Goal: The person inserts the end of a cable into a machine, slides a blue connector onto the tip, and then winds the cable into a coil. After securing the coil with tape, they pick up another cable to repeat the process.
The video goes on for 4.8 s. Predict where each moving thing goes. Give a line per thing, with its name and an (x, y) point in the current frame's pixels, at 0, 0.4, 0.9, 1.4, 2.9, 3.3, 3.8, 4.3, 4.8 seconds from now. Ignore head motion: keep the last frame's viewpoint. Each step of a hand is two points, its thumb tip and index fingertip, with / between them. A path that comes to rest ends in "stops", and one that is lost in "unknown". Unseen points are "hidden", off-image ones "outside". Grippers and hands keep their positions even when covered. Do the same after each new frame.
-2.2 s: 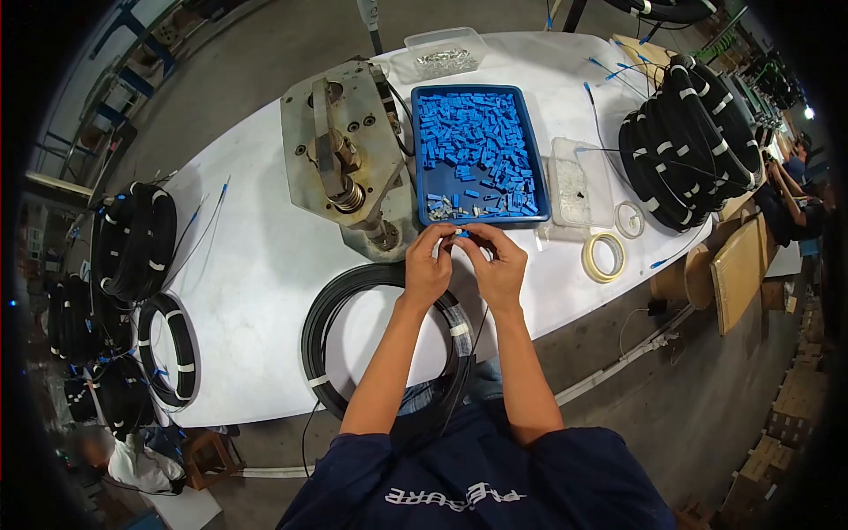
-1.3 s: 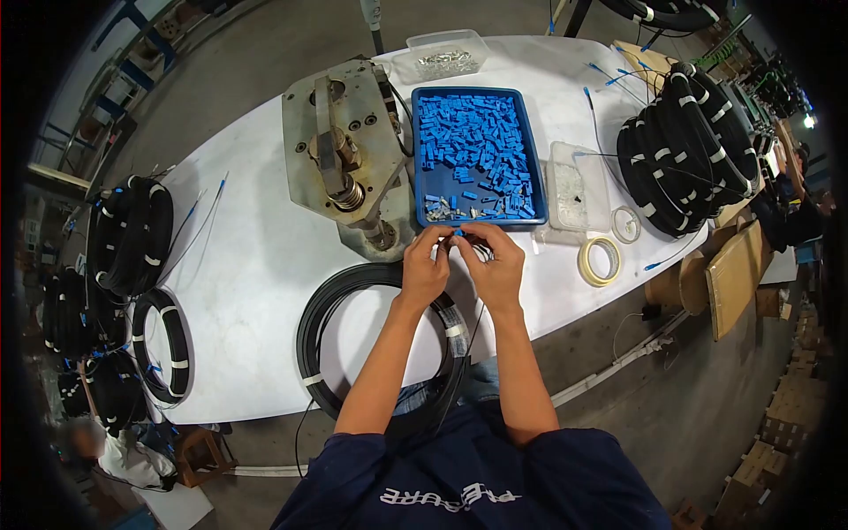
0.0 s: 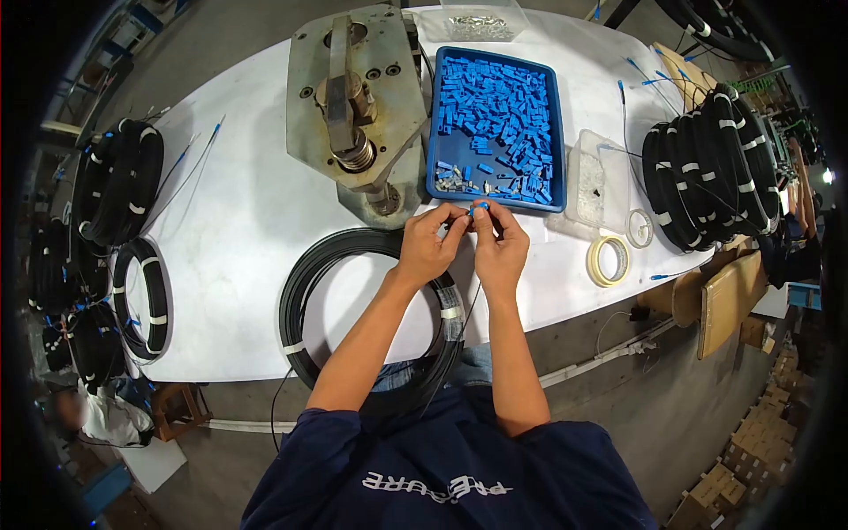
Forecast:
blue cable connector: (478, 207) (477, 210) (489, 207) (482, 204) (472, 200) (483, 190) (477, 191) (473, 200) (476, 205)
right hand: (478, 210)/(476, 203) (477, 208)/(472, 206) (500, 203)/(489, 201) (478, 207)/(475, 201) (476, 202)/(470, 198) (489, 190)/(479, 183) (482, 191)/(464, 184) (478, 199)/(465, 195) (481, 202)/(469, 197)

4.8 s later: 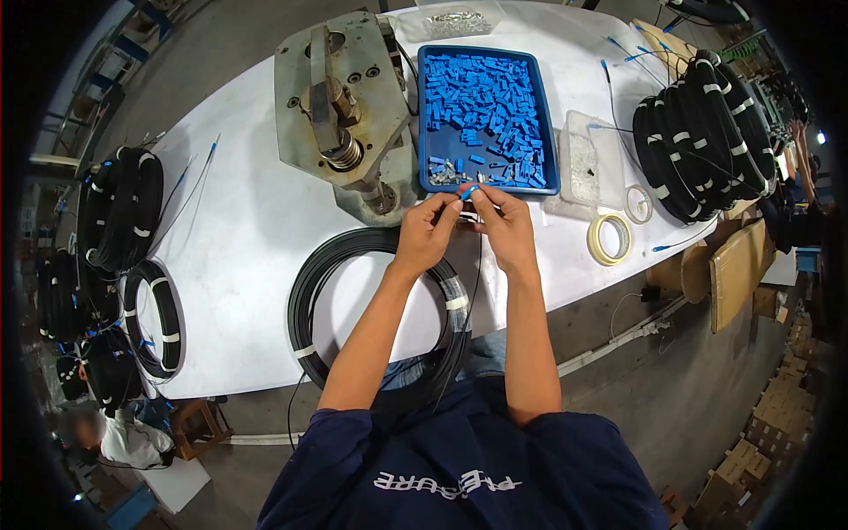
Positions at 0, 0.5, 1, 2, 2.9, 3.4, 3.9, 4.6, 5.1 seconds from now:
blue cable connector: (469, 193) (469, 194) (472, 198) (485, 187) (473, 176) (468, 196) (467, 201) (447, 187) (443, 183)
left hand: (457, 204)/(461, 208) (458, 205)/(462, 203) (462, 207)/(466, 206) (461, 208)/(463, 199) (464, 210)/(468, 200) (453, 199)/(457, 192) (466, 207)/(465, 198) (458, 198)/(455, 193) (450, 192)/(453, 190)
right hand: (473, 190)/(461, 187) (469, 195)/(459, 191) (477, 197)/(472, 190) (483, 192)/(480, 181) (478, 181)/(474, 177) (476, 210)/(479, 191) (477, 208)/(477, 205) (469, 218)/(473, 205) (466, 215)/(465, 209)

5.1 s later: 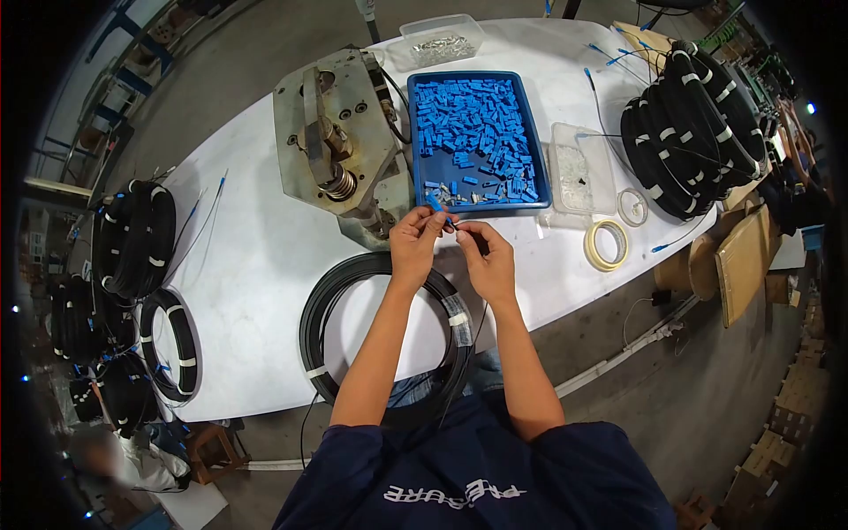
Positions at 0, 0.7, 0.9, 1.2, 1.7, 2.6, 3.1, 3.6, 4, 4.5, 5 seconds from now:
blue cable connector: (436, 205) (445, 212) (449, 215) (453, 216) (457, 221) (462, 228) (459, 223) (462, 228) (461, 228) (459, 227) (485, 213)
left hand: (443, 214)/(447, 212) (439, 213)/(444, 200) (444, 213)/(446, 204) (448, 215)/(450, 206) (456, 224)/(459, 218) (459, 231)/(460, 228) (455, 225)/(456, 224) (459, 231)/(459, 229) (459, 232)/(459, 228) (458, 231)/(459, 227) (464, 229)/(467, 228)
right hand: (460, 234)/(460, 228) (460, 234)/(462, 236) (462, 234)/(464, 233) (467, 231)/(468, 227) (475, 230)/(478, 224) (479, 232)/(481, 224) (480, 231)/(480, 224) (483, 233)/(483, 228) (482, 232)/(482, 228) (480, 230)/(479, 225) (488, 225)/(484, 224)

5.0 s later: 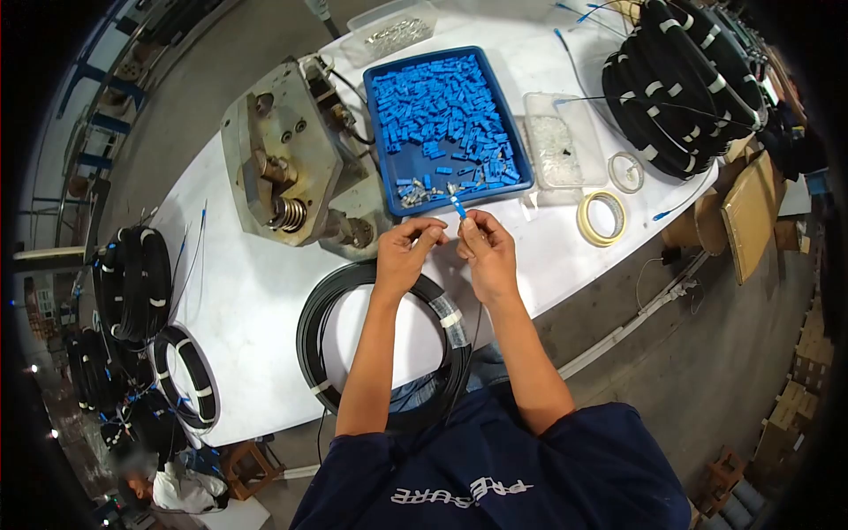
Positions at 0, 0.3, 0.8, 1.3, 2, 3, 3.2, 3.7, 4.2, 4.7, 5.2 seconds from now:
blue cable connector: (458, 208) (464, 205) (533, 187) (545, 195) (538, 193) (534, 191) (533, 190) (536, 189) (535, 188) (536, 182) (537, 179)
small translucent dust cap: hidden hidden hidden hidden hidden hidden (549, 155) (554, 168) (548, 174) (546, 174) (540, 175)
left hand: (438, 228)/(442, 226) (444, 236)/(445, 230) (524, 200)/(523, 184) (537, 202)/(537, 193) (533, 198)/(537, 184) (532, 198)/(531, 189) (532, 196)/(531, 186) (530, 197)/(534, 183) (530, 193)/(535, 181) (528, 191)/(532, 181) (528, 198)/(533, 184)
right hand: (463, 221)/(460, 219) (470, 216)/(465, 213) (520, 208)/(520, 200) (538, 212)/(539, 207) (552, 183)/(549, 177) (550, 169)/(546, 167) (559, 158)/(556, 155) (558, 176)/(555, 162) (555, 176)/(555, 164) (550, 179)/(551, 167) (545, 182)/(553, 164)

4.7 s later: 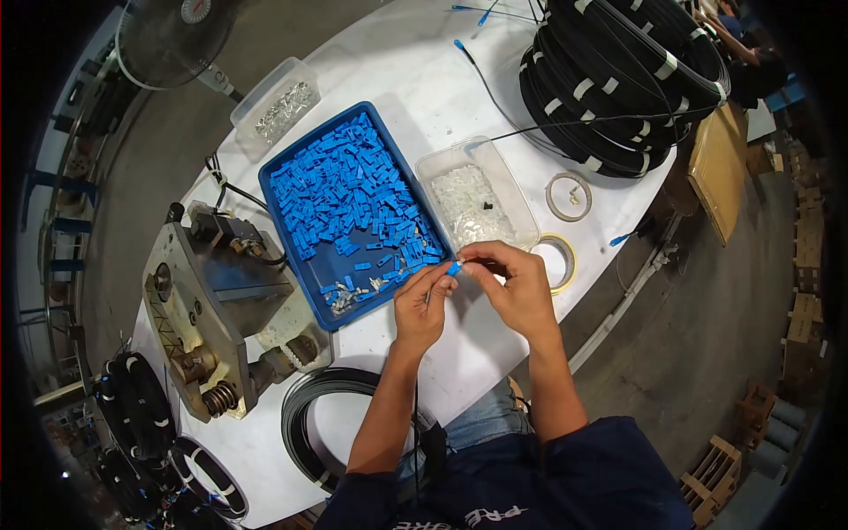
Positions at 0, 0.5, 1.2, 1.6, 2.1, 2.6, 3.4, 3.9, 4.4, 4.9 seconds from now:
blue cable connector: (453, 269) (453, 266) (437, 265) (427, 265) (426, 267) (423, 271) (417, 299) (302, 381) (318, 360) (313, 401)
small translucent dust cap: (460, 262) (456, 259) (439, 258) (428, 258) (426, 260) (422, 264) (333, 344) (294, 380) (309, 355) (307, 403)
left hand: (448, 278)/(452, 262) (451, 284)/(454, 264) (434, 282)/(453, 284) (422, 280)/(442, 293) (422, 284)/(442, 295) (419, 284)/(436, 297) (407, 311)/(420, 315) (314, 383)/(321, 376) (339, 399)/(320, 379) (328, 405)/(317, 394)
right hand: (466, 268)/(464, 252) (458, 276)/(464, 250) (442, 275)/(445, 250) (431, 276)/(431, 251) (430, 279)/(431, 258) (428, 282)/(425, 258) (416, 326)/(423, 285) (351, 386)/(340, 371) (380, 385)/(363, 380) (371, 413)/(356, 385)

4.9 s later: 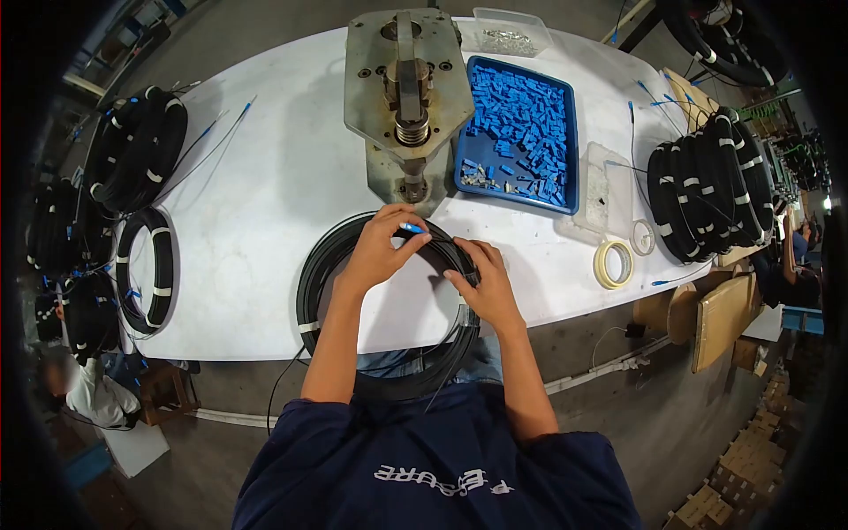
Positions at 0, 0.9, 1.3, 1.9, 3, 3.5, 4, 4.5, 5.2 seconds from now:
black cable coil: (387, 303) (386, 305) (388, 306) (389, 305) (381, 217) (391, 242) (400, 251) (410, 246) (418, 253)
blue cable connector: (412, 228) (401, 200) (386, 193) (431, 201) hidden hidden hidden hidden hidden
left hand: (427, 239)/(420, 224) (397, 247)/(394, 205) (353, 258)/(332, 222) (326, 275)/(313, 251) (275, 248)/(263, 218) (297, 265)/(278, 228) (329, 262)/(314, 218) (332, 266)/(314, 218) (331, 277)/(317, 232)
right hand: (451, 275)/(459, 241) (454, 285)/(442, 232) (443, 268)/(431, 223) (447, 283)/(461, 245) (489, 248)/(539, 207) (473, 258)/(507, 214) (540, 258)/(541, 237) (516, 275)/(526, 249) (529, 260)/(549, 223)

